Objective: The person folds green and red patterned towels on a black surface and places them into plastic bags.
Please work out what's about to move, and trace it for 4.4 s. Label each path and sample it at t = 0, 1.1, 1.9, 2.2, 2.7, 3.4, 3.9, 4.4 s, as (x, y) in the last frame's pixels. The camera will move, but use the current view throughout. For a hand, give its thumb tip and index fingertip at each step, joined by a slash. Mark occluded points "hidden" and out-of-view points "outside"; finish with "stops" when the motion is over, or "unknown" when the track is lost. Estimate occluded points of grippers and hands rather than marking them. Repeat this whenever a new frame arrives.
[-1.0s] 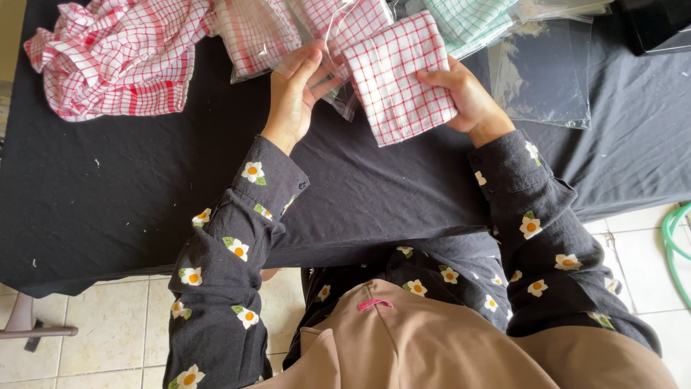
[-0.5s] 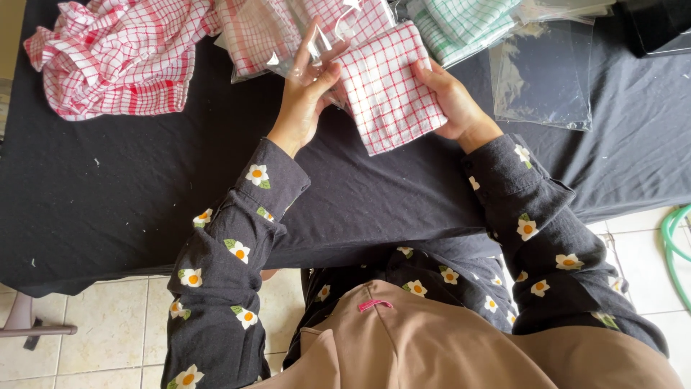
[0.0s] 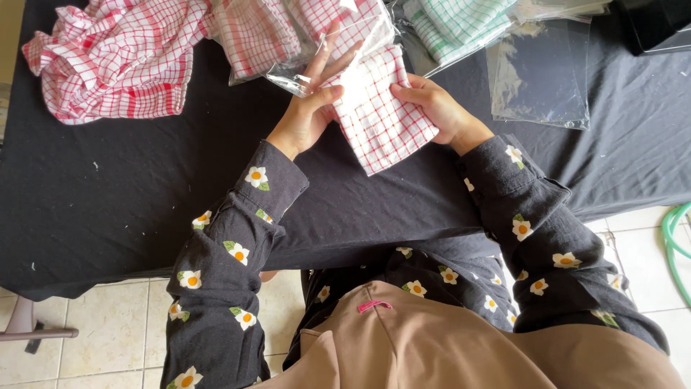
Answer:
folded red and white checked towel: (381, 109) (382, 120) (357, 80) (360, 77) (372, 64) (368, 68) (367, 67) (366, 62)
clear plastic bag: (329, 52) (334, 58) (298, 41) (293, 42) (323, 38) (338, 51) (333, 57) (343, 57)
left hand: (346, 88)/(335, 24) (349, 97)/(359, 46) (309, 64)/(316, 52) (311, 63)/(304, 18) (347, 77)/(306, 17) (361, 100)/(353, 56) (346, 88)/(347, 51) (370, 112)/(380, 82)
right hand: (391, 88)/(378, 93) (390, 87)/(378, 108) (434, 69)/(368, 58) (386, 93)/(377, 80) (405, 68)/(386, 63) (402, 71)/(384, 74) (404, 66)/(387, 66) (409, 73)/(391, 62)

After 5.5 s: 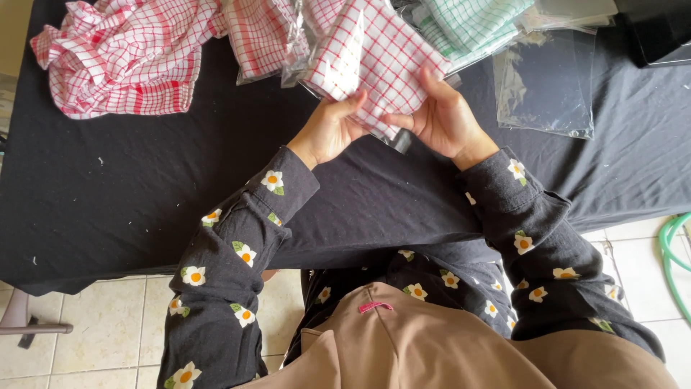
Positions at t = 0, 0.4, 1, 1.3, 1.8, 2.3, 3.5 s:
folded red and white checked towel: (375, 65) (377, 61) (377, 71) (381, 68) (384, 67) (385, 63) (414, 73)
clear plastic bag: (362, 65) (369, 63) (369, 71) (375, 71) (381, 70) (387, 70) (410, 78)
left hand: (366, 91)/(384, 77) (384, 105)/(383, 72) (356, 80)/(348, 43) (377, 97)/(370, 53) (346, 80)/(333, 25) (375, 97)/(388, 71) (279, 35)/(316, 31)
right hand: (423, 69)/(394, 58) (405, 86)/(386, 89) (401, 84)/(385, 79) (410, 80)/(387, 71) (411, 82)/(387, 72) (415, 81)/(395, 75) (462, 62)/(430, 53)

